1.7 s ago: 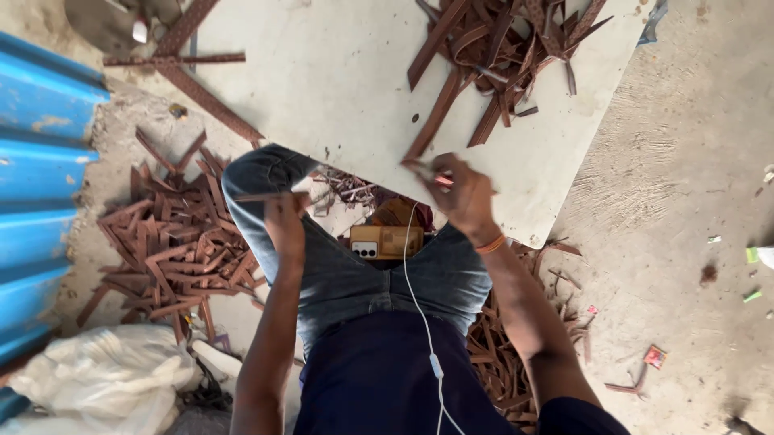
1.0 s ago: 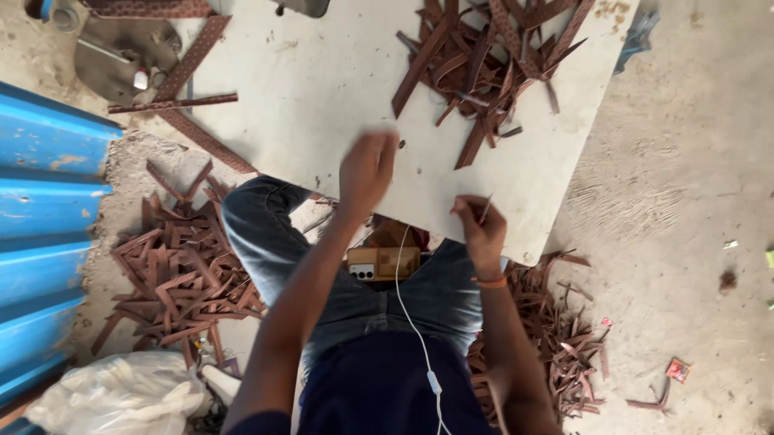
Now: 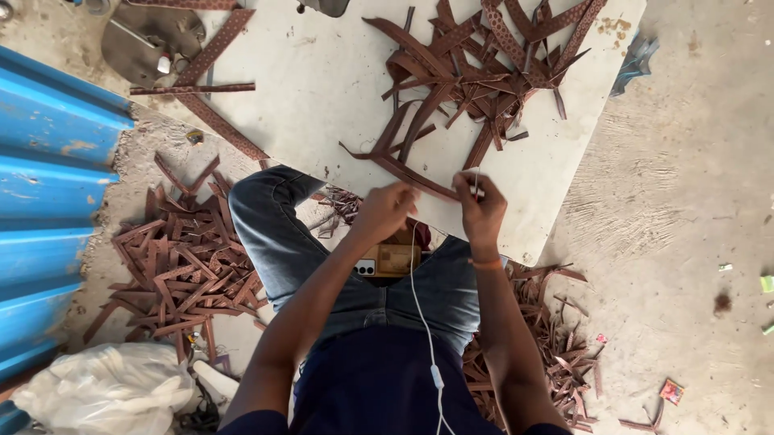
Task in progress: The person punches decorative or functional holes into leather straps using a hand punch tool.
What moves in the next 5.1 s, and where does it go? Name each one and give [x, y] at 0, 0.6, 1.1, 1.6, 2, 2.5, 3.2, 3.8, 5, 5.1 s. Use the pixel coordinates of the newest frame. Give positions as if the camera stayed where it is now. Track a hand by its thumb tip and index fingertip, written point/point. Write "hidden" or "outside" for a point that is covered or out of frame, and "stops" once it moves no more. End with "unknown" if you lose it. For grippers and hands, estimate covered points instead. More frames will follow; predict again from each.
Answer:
red-handled metal snips: [475, 188] [448, 127] [516, 128] [450, 170] [432, 180] [418, 192] [410, 183] stops
V-shaped brown leather strap with curled end: [387, 157] [377, 147] [385, 150] [407, 156] stops
thin brown leather strip: [360, 155] [386, 148] [394, 156] [401, 171] [397, 177] [387, 184] [384, 184] [382, 181] [370, 179] [377, 184]
long brown leather strap: [421, 117] [416, 111] [492, 67] stops
left hand: [416, 195]/[418, 199] [383, 171]/[381, 160] [384, 171]/[377, 156] [404, 183]/[396, 167] [396, 181]/[395, 168] [393, 173]/[392, 174] [389, 175]/[389, 174] [388, 173]/[388, 170] [389, 189]/[389, 180] [386, 182]/[386, 175]
right hand: [457, 178]/[458, 176] [425, 128]/[447, 118] [498, 121]/[508, 114] [435, 172]/[447, 168] [405, 184]/[402, 181] [412, 192]/[416, 176] [407, 185]/[410, 175] [410, 190]/[411, 177] [407, 181]/[413, 177] [408, 181]/[412, 178]

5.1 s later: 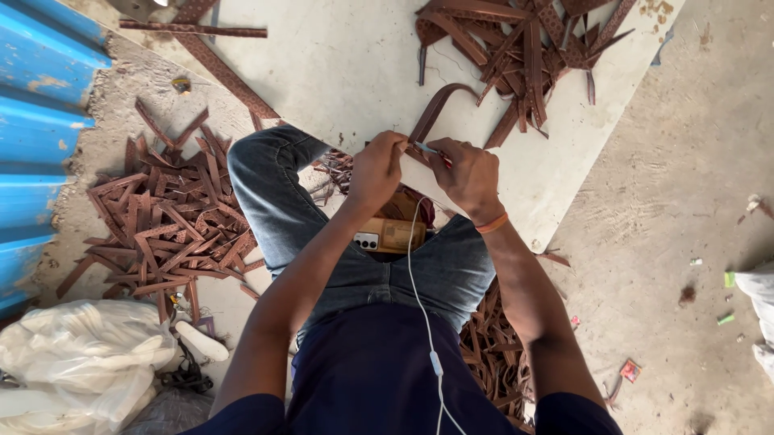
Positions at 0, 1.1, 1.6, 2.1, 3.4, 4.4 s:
red-handled metal snips: [433, 153] [428, 157] [431, 153] [430, 154] [427, 155] [433, 176]
V-shaped brown leather strap with curled end: [422, 129] [422, 131] [421, 128] [418, 126] [420, 126] [407, 135]
thin brown leather strip: [392, 151] [385, 151] [395, 161] [397, 160] [381, 155] [286, 202]
left hand: [402, 150]/[403, 142] [397, 140]/[399, 141] [399, 146]/[398, 143] [398, 149]/[398, 144] [389, 144]/[391, 142] [283, 184]/[295, 183]
right hand: [429, 151]/[433, 148] [424, 158]/[429, 152] [423, 153]/[429, 146] [420, 155]/[426, 146] [421, 156]/[427, 137] [413, 167]/[427, 159]

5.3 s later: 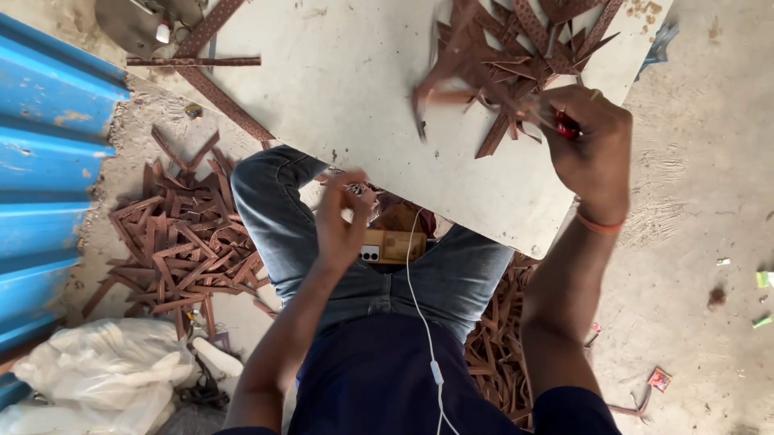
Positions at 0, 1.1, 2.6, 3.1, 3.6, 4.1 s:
red-handled metal snips: [561, 126] [554, 92] [442, 159] [449, 162] [433, 161] [427, 159]
V-shaped brown leather strap: [445, 87] [368, 145] [422, 127] [416, 130] stops
thin brown leather strip: [450, 97] [370, 155] [412, 155] [400, 153] [409, 159] [408, 160]
left hand: [372, 194]/[370, 176] [367, 168]/[374, 159] [415, 157]/[413, 145] [410, 145]/[408, 144] [411, 146]/[409, 147] [412, 151]/[410, 149]
right hand: [539, 109]/[537, 97] [511, 88]/[531, 71] [418, 160]/[418, 160] [427, 158]/[438, 136] [429, 159]/[430, 151] [428, 157]/[429, 152]

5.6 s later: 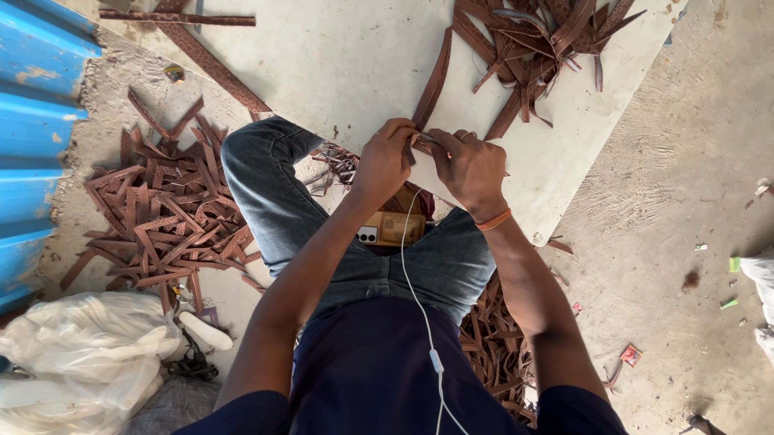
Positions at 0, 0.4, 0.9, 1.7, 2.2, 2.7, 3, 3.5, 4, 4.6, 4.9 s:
red-handled metal snips: [433, 144] [444, 152] [426, 145] [435, 146] [431, 148] [434, 161] [430, 158] [427, 158] [426, 153] [423, 154] [419, 154]
V-shaped brown leather strap: [422, 116] [423, 121] [422, 119] [420, 121] [424, 126] [416, 129] stops
thin brown leather strip: [409, 149] [400, 145] [398, 137] [393, 145] [403, 159] [394, 148] [395, 148] [387, 146] [388, 147] [378, 142] [381, 144]
left hand: [411, 142]/[413, 134] [409, 136]/[408, 135] [404, 136]/[407, 136] [401, 133]/[405, 137] [408, 147]/[410, 142] [395, 140]/[399, 136] [396, 142]/[400, 137] [388, 139]/[390, 136] [387, 142]/[390, 140] [384, 133]/[385, 133] [388, 139]/[389, 133]
right hand: [433, 142]/[435, 133] [435, 143]/[435, 135] [433, 146]/[434, 144] [426, 146]/[436, 144] [430, 146]/[440, 148] [425, 159]/[437, 152] [419, 156]/[430, 153] [417, 156]/[427, 150] [416, 154]/[427, 149] stops

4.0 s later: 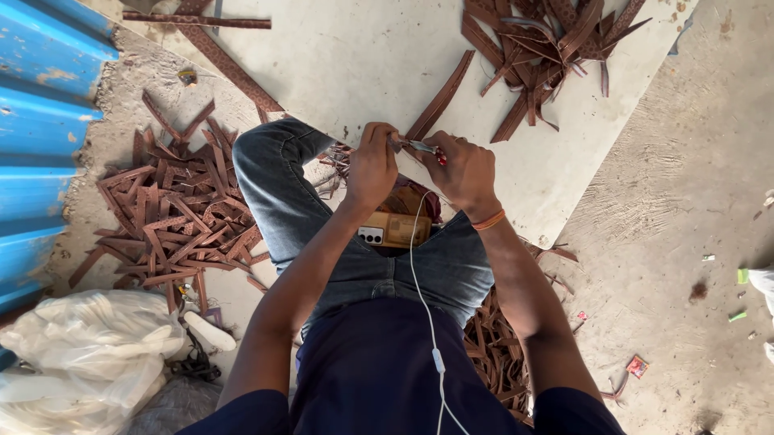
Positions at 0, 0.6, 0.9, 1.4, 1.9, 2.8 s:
thin brown leather strip: [392, 144] [381, 139] [385, 141] [387, 142] [386, 144] [328, 150]
left hand: [390, 139]/[393, 137] [388, 130]/[389, 130] [391, 136]/[393, 131] [390, 136]/[392, 134] [390, 137]/[391, 137] [345, 149]/[360, 148]
right hand: [419, 151]/[430, 146] [416, 152]/[430, 147] [413, 153]/[429, 150] [416, 148]/[433, 143] [416, 151]/[435, 145] [421, 167]/[442, 152]

